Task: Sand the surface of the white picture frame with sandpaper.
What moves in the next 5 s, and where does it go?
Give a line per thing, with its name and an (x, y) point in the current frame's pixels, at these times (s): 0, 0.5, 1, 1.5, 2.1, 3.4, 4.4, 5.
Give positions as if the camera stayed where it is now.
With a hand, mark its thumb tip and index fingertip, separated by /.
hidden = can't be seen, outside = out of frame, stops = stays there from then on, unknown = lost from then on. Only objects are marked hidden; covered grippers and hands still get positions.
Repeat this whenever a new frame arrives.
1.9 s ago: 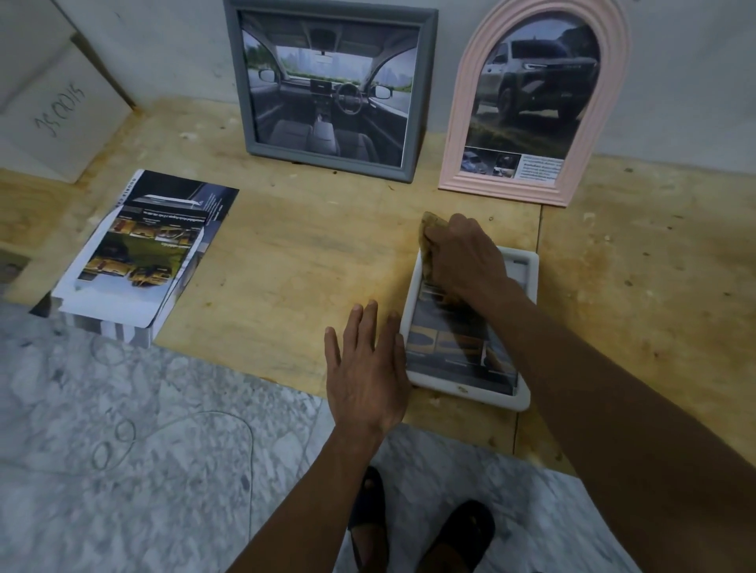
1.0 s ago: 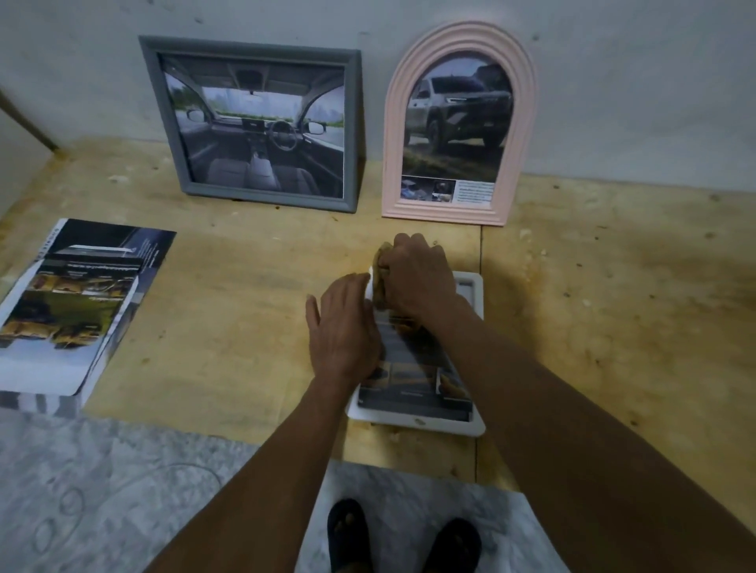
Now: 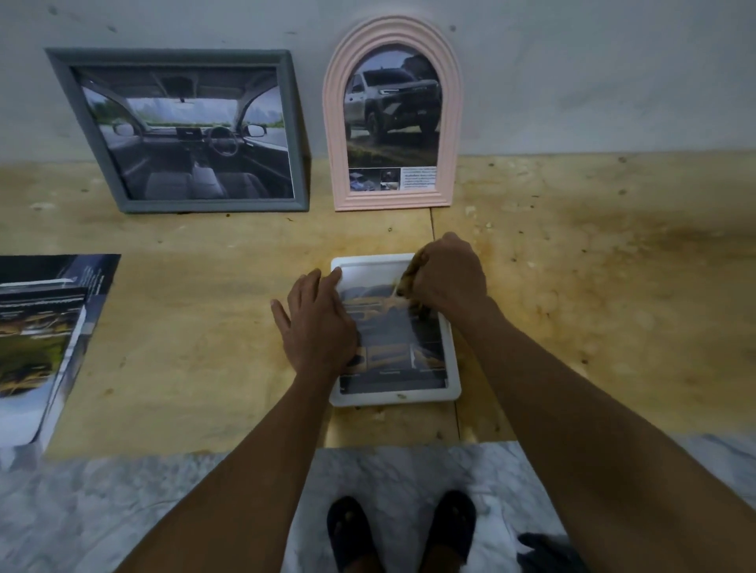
brown sandpaper piece: (408, 280) (414, 304) (419, 334) (428, 364) (425, 379) (354, 375) (343, 323) (372, 277)
left hand: (333, 298)/(335, 272) (333, 298)/(336, 273) (330, 295)/(335, 272) (330, 297)/(337, 272) (334, 300)/(341, 273) (334, 289)/(339, 274) (341, 295)/(342, 258) (327, 281)/(338, 254)
right hand: (414, 274)/(427, 266) (434, 288)/(434, 292) (443, 328)/(436, 334) (444, 375)/(437, 378) (444, 399)/(425, 389) (360, 415)/(354, 386) (347, 339)/(341, 341) (386, 278)/(377, 269)

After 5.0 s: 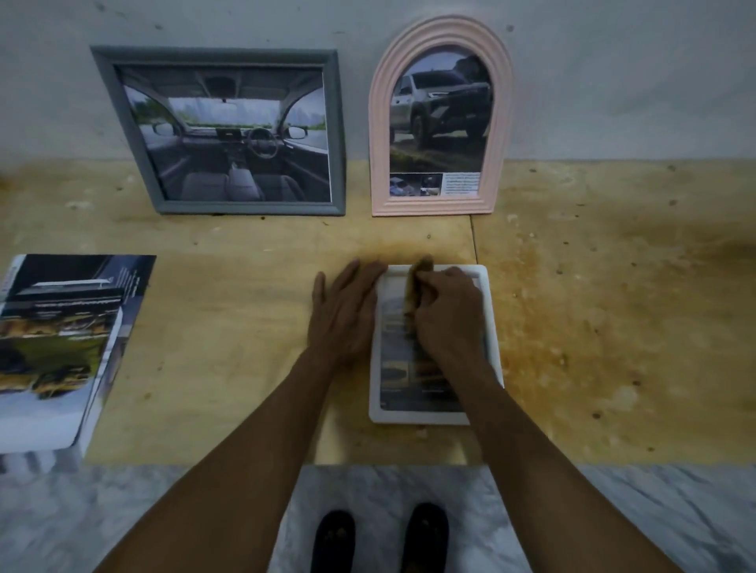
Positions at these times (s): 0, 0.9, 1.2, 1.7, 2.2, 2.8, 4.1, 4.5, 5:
brown sandpaper piece: (415, 287) (395, 293) (407, 305) (454, 305) (406, 335) (446, 347) (449, 384) (520, 340) (547, 336)
left hand: (369, 290)/(377, 262) (376, 316)/(372, 277) (377, 307)/(370, 276) (374, 305)/(370, 276) (375, 305)/(372, 276) (375, 305)/(374, 278) (373, 305)/(370, 274) (377, 304)/(370, 274) (382, 322)/(369, 320)
right hand: (429, 289)/(419, 279) (402, 300)/(399, 291) (418, 323)/(413, 309) (462, 333)/(462, 314) (413, 356)/(412, 348) (458, 366)/(444, 363) (456, 409)/(454, 410) (545, 371)/(529, 357) (556, 366)/(552, 350)

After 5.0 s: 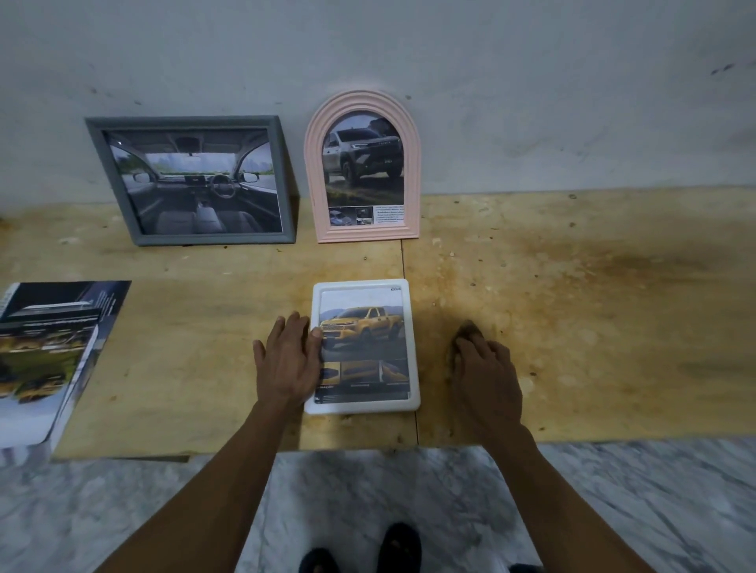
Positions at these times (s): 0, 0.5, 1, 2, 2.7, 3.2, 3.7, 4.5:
white picture frame: (361, 346) (363, 346) (361, 347) (491, 239) (506, 185) (501, 188) (498, 189) (499, 194)
brown sandpaper piece: (464, 339) (464, 341) (464, 359) stops
left hand: (313, 327)/(308, 329) (313, 331)/(307, 321) (311, 337)/(308, 340) (444, 225)/(444, 215) (451, 153)/(482, 171) (449, 149)/(480, 166) (454, 153)/(482, 170) (459, 155)/(479, 173)
right hand: (461, 361)/(462, 349) (454, 371)/(462, 373) (413, 375)/(418, 358) (548, 229)/(534, 239) (557, 184)/(543, 187) (559, 182)/(535, 196) (551, 182)/(530, 196) (553, 184)/(526, 200)

